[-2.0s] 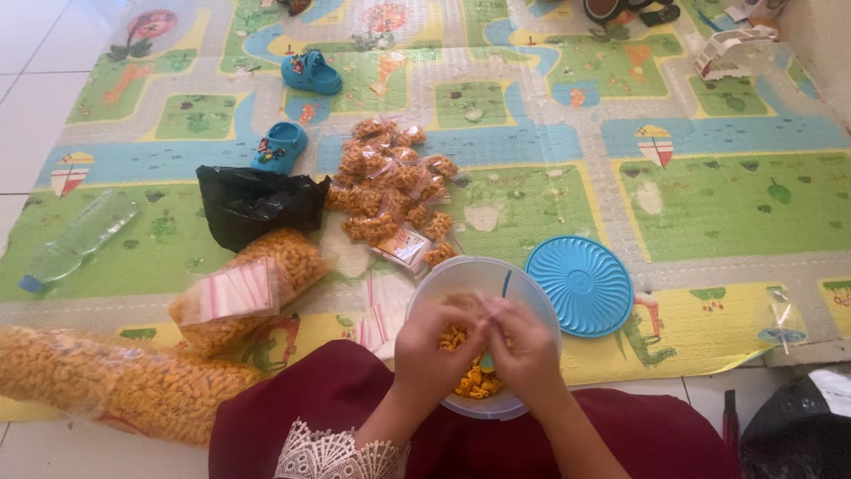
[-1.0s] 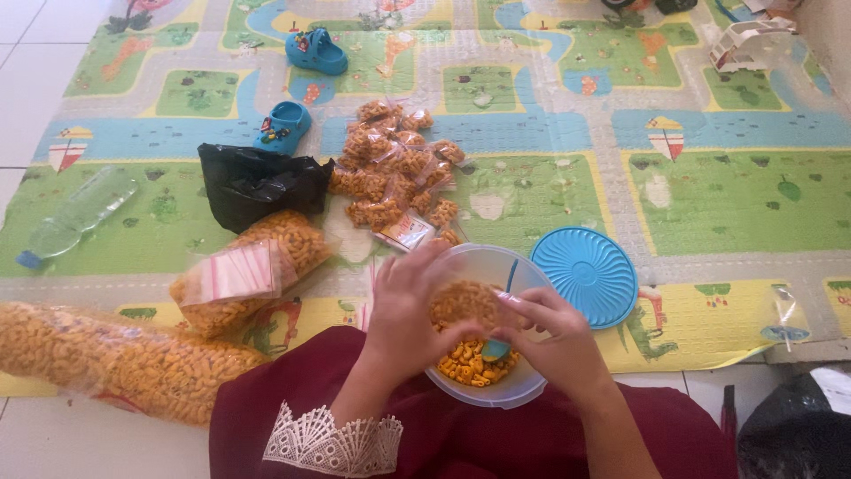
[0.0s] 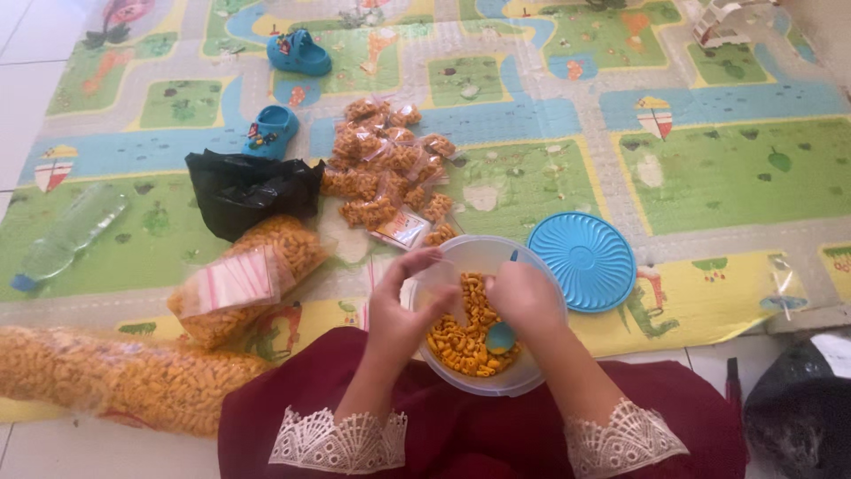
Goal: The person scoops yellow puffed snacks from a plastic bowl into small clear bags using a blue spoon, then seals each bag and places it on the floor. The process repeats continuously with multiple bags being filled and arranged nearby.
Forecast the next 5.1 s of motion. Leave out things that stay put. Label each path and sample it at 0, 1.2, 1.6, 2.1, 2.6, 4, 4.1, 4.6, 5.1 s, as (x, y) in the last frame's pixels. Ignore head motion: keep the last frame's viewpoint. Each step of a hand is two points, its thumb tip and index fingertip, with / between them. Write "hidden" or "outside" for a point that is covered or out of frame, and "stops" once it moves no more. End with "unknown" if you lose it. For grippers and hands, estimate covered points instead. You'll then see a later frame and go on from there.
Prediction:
blue plastic spoon: (505, 314) (479, 335) (512, 316) (536, 297) (484, 305) (536, 309) (545, 304) (515, 309) (519, 308)
small clear zip bag: (441, 290) (437, 289) (440, 286) (464, 294) (456, 292) (434, 291) (445, 293) (461, 294) (457, 296)
left hand: (456, 292)/(435, 253) (428, 275)/(425, 249) (461, 295)/(427, 256) (486, 310)/(446, 276) (483, 303)/(445, 279) (470, 299)/(430, 258) (477, 307)/(442, 268) (488, 301)/(460, 284) (494, 301)/(465, 274)
right hand: (490, 279)/(505, 287) (472, 345)/(472, 339) (532, 309)/(523, 306) (567, 325)/(561, 311) (488, 367)/(484, 346) (572, 313)/(560, 306) (588, 312)/(575, 302) (544, 349)/(542, 329) (546, 359)/(547, 342)

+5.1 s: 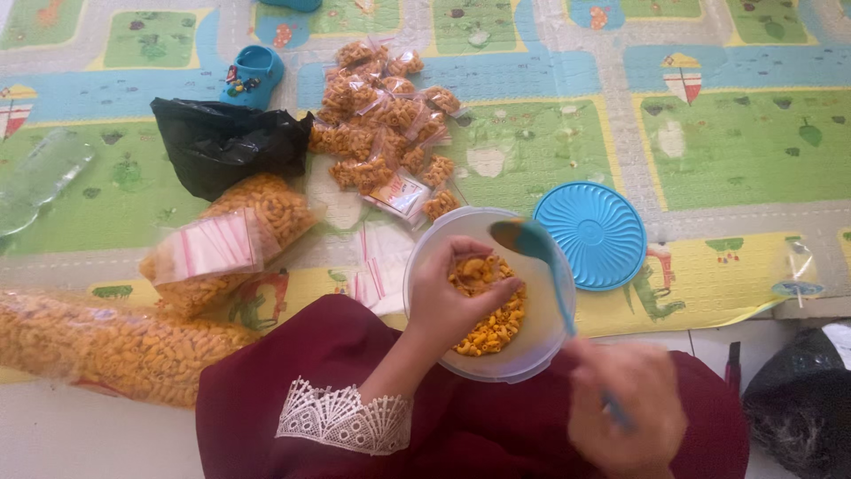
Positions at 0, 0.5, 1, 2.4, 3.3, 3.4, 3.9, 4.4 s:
blue plastic spoon: (562, 306) (521, 276) stops
small clear zip bag: (475, 275) (490, 297) (503, 288) (501, 299) stops
left hand: (516, 284)/(485, 251) (526, 318)/(500, 276) (491, 318)/(461, 220) (477, 278)/(499, 262) (492, 283)/(502, 283) (490, 279)/(495, 278) (493, 284)/(494, 282) (496, 286)/(496, 287)
right hand: (572, 353)/(577, 336) (541, 311)/(550, 285) (530, 295)/(536, 284) (520, 309)/(522, 300) (525, 296)/(525, 288) (527, 293)/(527, 286) (528, 301)/(528, 293) (520, 300)/(522, 294)

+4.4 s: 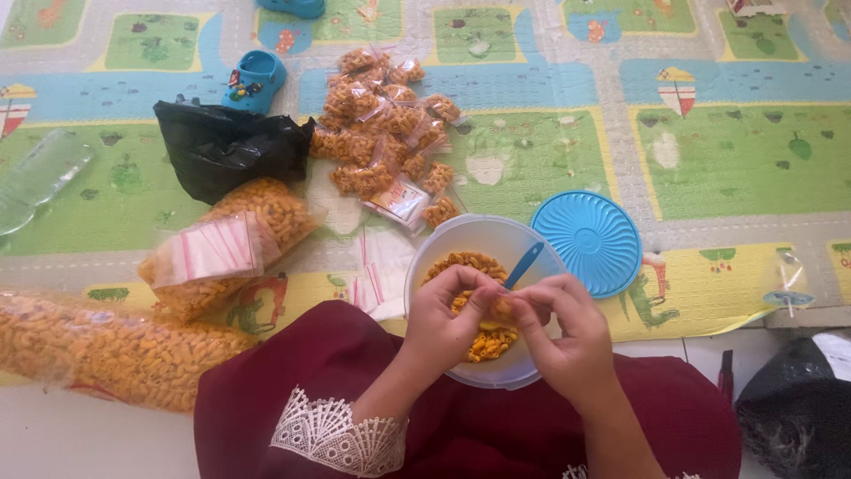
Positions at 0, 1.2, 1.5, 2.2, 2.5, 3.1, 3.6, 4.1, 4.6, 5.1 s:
small clear zip bag: (500, 306) (495, 313) (462, 283) (356, 90) stops
small clear zip bag: hidden hidden hidden hidden (369, 251) (390, 220) (495, 310) (462, 280) (466, 279) (495, 283)
left hand: (493, 289)/(493, 290) (496, 297)/(492, 294) (440, 256)/(443, 260) (362, 196)/(353, 197) (371, 254)/(359, 255) (387, 186)/(383, 187) (478, 318)/(476, 313) (468, 296)/(462, 295) (480, 297)/(477, 294) (482, 285)/(472, 281)
right hand: (517, 303)/(519, 297) (513, 303)/(519, 298) (558, 280)/(565, 282) (553, 276)/(558, 274) (542, 280)/(547, 275) (529, 288)/(533, 279) (516, 303)/(518, 268) (483, 316)/(504, 288) (489, 307)/(496, 298) (509, 291)/(519, 295)

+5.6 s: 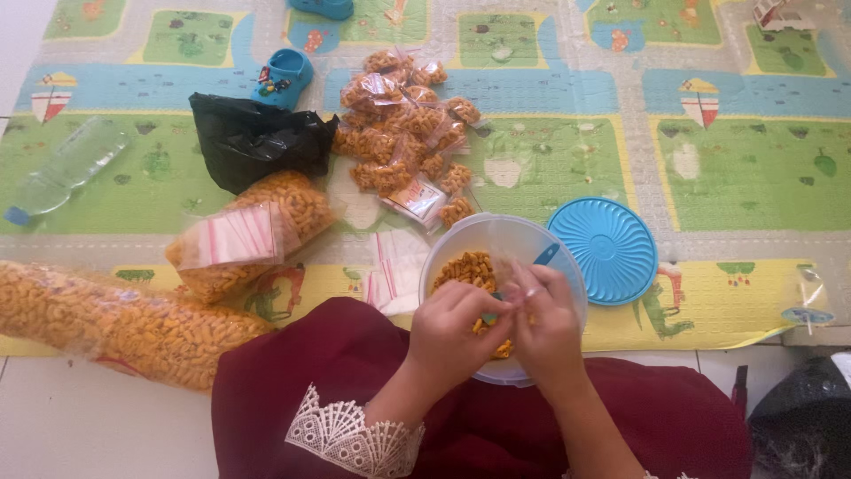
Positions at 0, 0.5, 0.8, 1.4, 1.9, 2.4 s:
blue plastic spoon: (539, 263) (539, 263) (539, 263) (539, 263) (539, 263) (494, 293)
small clear zip bag: (515, 279) (488, 274) (493, 287) (504, 305) (460, 278) (442, 280)
left hand: (510, 307)/(496, 302) (476, 287)/(482, 282) (474, 289)/(472, 280) (507, 332)/(519, 282) (485, 297)/(453, 249) (431, 260)/(429, 231)
right hand: (510, 293)/(510, 263) (534, 303)/(511, 277) (521, 318)/(516, 275) (505, 328)/(508, 297) (528, 286)/(536, 269) (494, 277)/(503, 249)

